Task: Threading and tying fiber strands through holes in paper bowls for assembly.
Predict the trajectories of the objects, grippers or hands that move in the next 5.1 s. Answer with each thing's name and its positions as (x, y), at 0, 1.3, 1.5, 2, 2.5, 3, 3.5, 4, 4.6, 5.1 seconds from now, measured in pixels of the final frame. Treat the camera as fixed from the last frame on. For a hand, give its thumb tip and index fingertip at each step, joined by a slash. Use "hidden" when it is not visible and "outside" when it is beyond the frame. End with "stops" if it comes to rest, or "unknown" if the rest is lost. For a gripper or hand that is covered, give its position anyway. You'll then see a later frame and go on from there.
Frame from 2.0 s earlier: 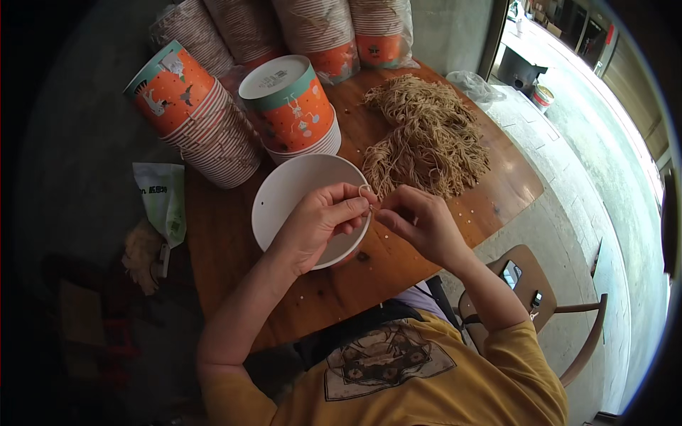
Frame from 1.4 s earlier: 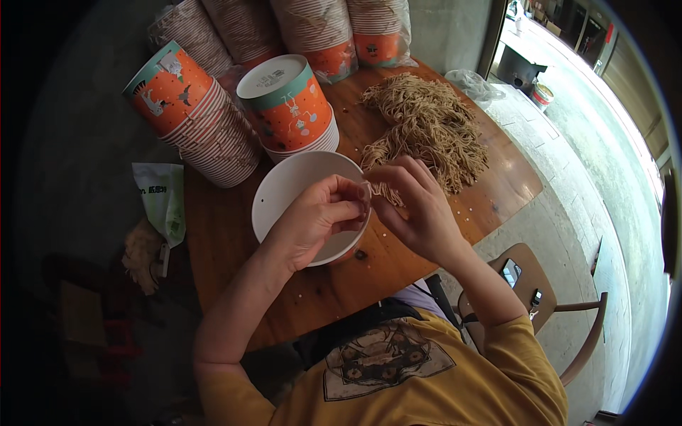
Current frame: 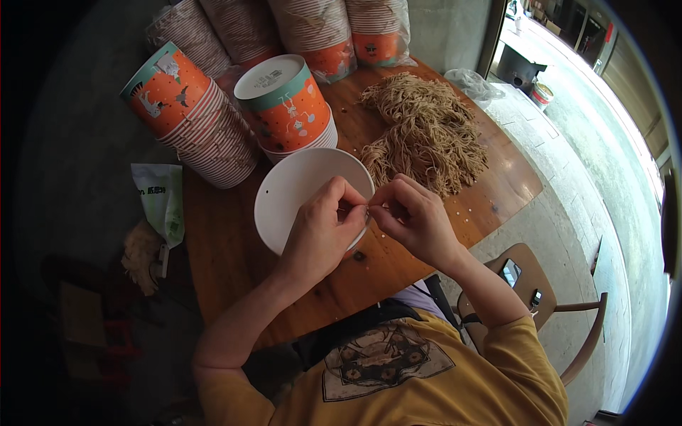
white paper bowl with orange outside: (312, 202) (320, 200) (320, 200) (321, 200) (322, 201) (322, 202) (323, 202) (325, 204) (329, 200) (328, 199)
tan fiber strand: (368, 209) (371, 205) (372, 197) (376, 208) (375, 210) (376, 212) (374, 218) (382, 215) (385, 209) (387, 207)
left hand: (362, 209)/(355, 204) (372, 201)/(360, 177) (369, 202)/(358, 177) (368, 202)/(360, 182) (375, 217)/(371, 186) (370, 216)/(368, 207) (361, 220)/(361, 204) (369, 213)/(373, 205) (372, 203)/(370, 203) (370, 203)/(366, 205)
right hand: (375, 214)/(380, 206) (380, 214)/(381, 197) (377, 197)/(379, 208) (384, 197)/(384, 205) (382, 203)/(383, 207) (385, 211)/(386, 210) (386, 217)/(386, 211) (393, 215)/(392, 210) (396, 212)/(393, 211) (406, 207)/(404, 208)

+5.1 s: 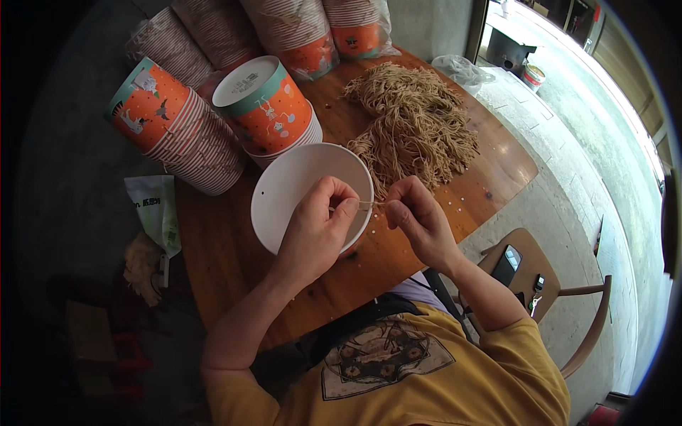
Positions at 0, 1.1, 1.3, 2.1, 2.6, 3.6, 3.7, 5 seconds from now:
white paper bowl with orange outside: (311, 199) (297, 208) (298, 213) (310, 207) (313, 204) (314, 197) (314, 196) (319, 201)
tan fiber strand: (372, 202) (350, 229) (344, 225) (363, 228) (365, 231) (357, 234) (356, 234) (362, 243)
left hand: (354, 200)/(350, 203) (350, 244)/(351, 223) (335, 241)/(339, 228) (344, 243)/(342, 243) (348, 241)/(342, 240) (350, 230)/(348, 231) (349, 231)/(347, 232) (353, 251)/(350, 239)
right hand: (391, 202)/(389, 202) (356, 215)/(347, 206) (350, 178)/(340, 174) (376, 199)/(368, 197) (383, 227)/(377, 221) (363, 241)/(366, 228) (364, 241)/(366, 230) (364, 251)/(371, 240)

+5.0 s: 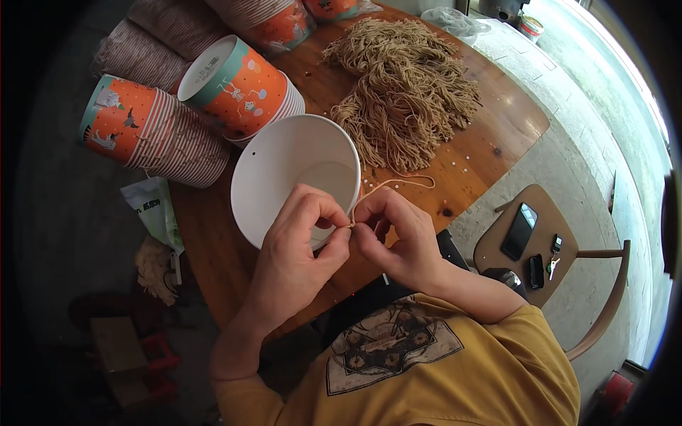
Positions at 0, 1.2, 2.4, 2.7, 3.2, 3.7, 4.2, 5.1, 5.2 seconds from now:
tan fiber strand: (353, 222) (349, 221) (349, 216) (352, 217) (337, 222) (338, 220) (332, 218) (329, 225) (327, 227)
left hand: (343, 233)/(337, 221) (336, 228)/(334, 219) (335, 223)/(334, 215) (340, 221)/(335, 214) (325, 233)/(321, 218) (320, 224)/(326, 218) (319, 225)/(315, 221) (315, 229)/(313, 220) (316, 233)/(312, 228)
right hand: (357, 229)/(363, 218) (355, 223)/(363, 215) (362, 218)/(362, 211) (359, 224)/(364, 215) (339, 234)/(349, 223) (337, 231)/(348, 222) (334, 231)/(342, 221) stops

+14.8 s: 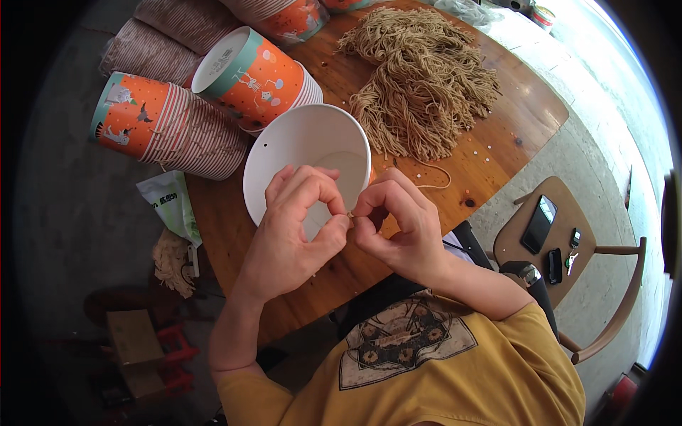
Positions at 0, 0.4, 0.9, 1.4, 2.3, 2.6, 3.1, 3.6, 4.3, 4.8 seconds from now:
left hand: (340, 223)/(335, 211) (332, 214)/(331, 210) (335, 216)/(336, 210) (337, 213)/(337, 206) (333, 213)/(334, 204) (341, 222)/(339, 215) (344, 224)/(337, 223) (324, 223)/(324, 211) (326, 221)/(333, 217) (328, 230)/(327, 216)

